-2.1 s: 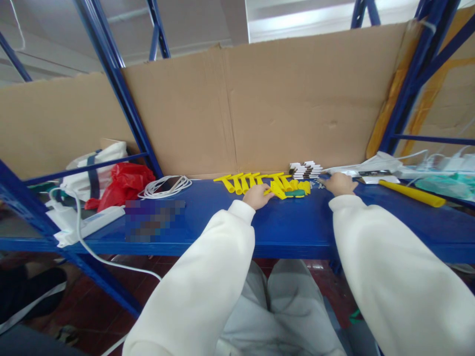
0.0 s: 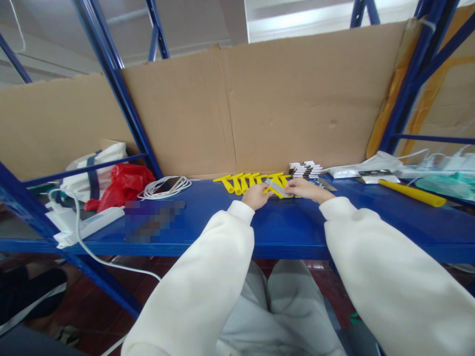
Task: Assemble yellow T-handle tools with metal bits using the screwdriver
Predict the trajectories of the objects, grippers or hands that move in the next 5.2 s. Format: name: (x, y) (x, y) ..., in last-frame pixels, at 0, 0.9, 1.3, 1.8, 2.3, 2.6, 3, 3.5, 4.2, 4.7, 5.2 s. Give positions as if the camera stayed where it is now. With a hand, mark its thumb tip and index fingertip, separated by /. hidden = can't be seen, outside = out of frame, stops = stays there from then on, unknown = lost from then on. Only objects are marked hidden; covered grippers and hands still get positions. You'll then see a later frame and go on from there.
yellow T-shaped scraper handle: (271, 191) (272, 189) (272, 188) (273, 191) (284, 197) (284, 197) (283, 193) (275, 185) (278, 191) stops
flat metal blade: (275, 187) (280, 186) (280, 184) (280, 186) (290, 194) (290, 194) (287, 188) (282, 181) (283, 188) stops
left hand: (271, 192)/(271, 189) (273, 191)/(273, 189) (271, 191)/(272, 187) (271, 193)/(277, 187) (280, 197)/(287, 191) (279, 198)/(286, 191) (277, 194)/(283, 186) (273, 188)/(278, 180) (274, 193)/(279, 187) stops
right hand: (280, 192)/(286, 195) (277, 191)/(284, 192) (279, 192)/(283, 193) (277, 191)/(283, 192) (280, 185)/(285, 187) (278, 185)/(287, 187) (282, 179)/(287, 183) (307, 186)/(306, 187) (309, 189)/(310, 186) (311, 189)/(312, 185) (313, 166)/(312, 168)

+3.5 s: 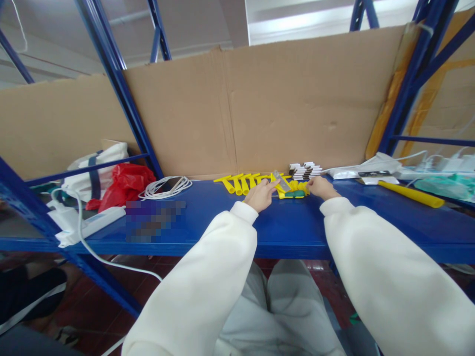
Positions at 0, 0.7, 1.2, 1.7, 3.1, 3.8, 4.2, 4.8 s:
yellow T-shaped scraper handle: (275, 186) (278, 192) (277, 192) (278, 192) (275, 193) (274, 193) (280, 195) (279, 193)
yellow plastic clamp plate: (305, 188) (305, 188) (309, 186) (307, 180) (283, 191) stops
right hand: (307, 187)/(306, 188) (308, 189)/(310, 187) (310, 190)/(312, 186) (313, 167)/(311, 169) (281, 182)/(285, 186) (281, 182)/(283, 188) (282, 183)/(287, 187) (276, 188)/(289, 190)

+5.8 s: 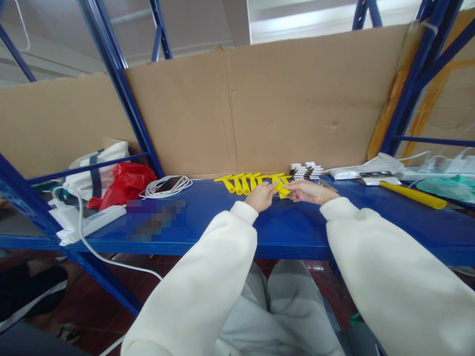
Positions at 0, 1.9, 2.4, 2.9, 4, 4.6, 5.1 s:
yellow T-shaped scraper handle: (278, 190) (280, 197) (281, 198) (281, 200) (283, 200) (283, 199) (280, 195)
yellow plastic clamp plate: (283, 189) (286, 196) (286, 197) (287, 200) (289, 202) (289, 201) (286, 196)
left hand: (273, 191)/(278, 183) (276, 197)/(285, 190) (277, 199)/(285, 192) (277, 200)/(286, 195) (279, 200)/(289, 195) (280, 199)/(288, 195) (276, 194)/(283, 188)
right hand: (276, 185)/(286, 189) (315, 188)/(311, 188) (314, 188)/(313, 187) unknown

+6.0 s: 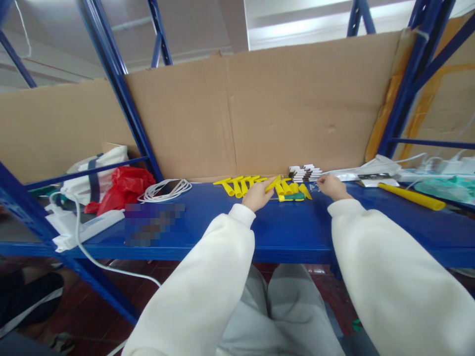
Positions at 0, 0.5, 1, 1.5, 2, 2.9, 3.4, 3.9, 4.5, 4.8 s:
yellow T-shaped scraper handle: (269, 187) (256, 175) (265, 192) (265, 193) (266, 192) (267, 194) (266, 194) (266, 192) (260, 194) (259, 194)
yellow plastic clamp plate: (274, 183) (258, 166) (271, 183) (271, 183) (271, 183) (271, 186) (271, 186) (271, 184) (262, 185) (261, 185)
green and yellow screwdriver: (292, 198) (292, 198) (292, 198) (292, 198) (292, 198) (292, 198) (292, 198) (292, 198) (290, 195) (291, 185)
left hand: (272, 191)/(277, 181) (264, 173)/(258, 178) (276, 190)/(268, 189) (276, 191)/(269, 190) (273, 191)/(269, 190) (273, 194)/(272, 194) (274, 194)/(273, 193) (273, 192)/(272, 191) (268, 192)/(266, 190) (268, 193)/(266, 190)
right hand: (312, 182)/(308, 183) (321, 188)/(316, 189) (321, 189)/(317, 191) (321, 189)/(318, 191) (320, 192)/(317, 191) (276, 190)/(281, 188) (275, 190)/(281, 187) (278, 187)/(279, 185) (291, 198)/(295, 194) (289, 176)/(297, 180)

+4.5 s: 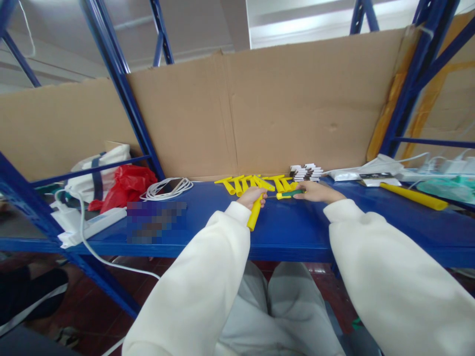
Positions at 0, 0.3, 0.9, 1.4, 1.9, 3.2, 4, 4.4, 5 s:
green and yellow screwdriver: (289, 194) (290, 184) (294, 176) stops
right hand: (291, 197)/(295, 193) (289, 175)/(297, 179) (299, 162)/(305, 169) (299, 163)/(304, 169) (299, 162)/(305, 168) (295, 163)/(301, 172) (297, 161)/(304, 170) stops

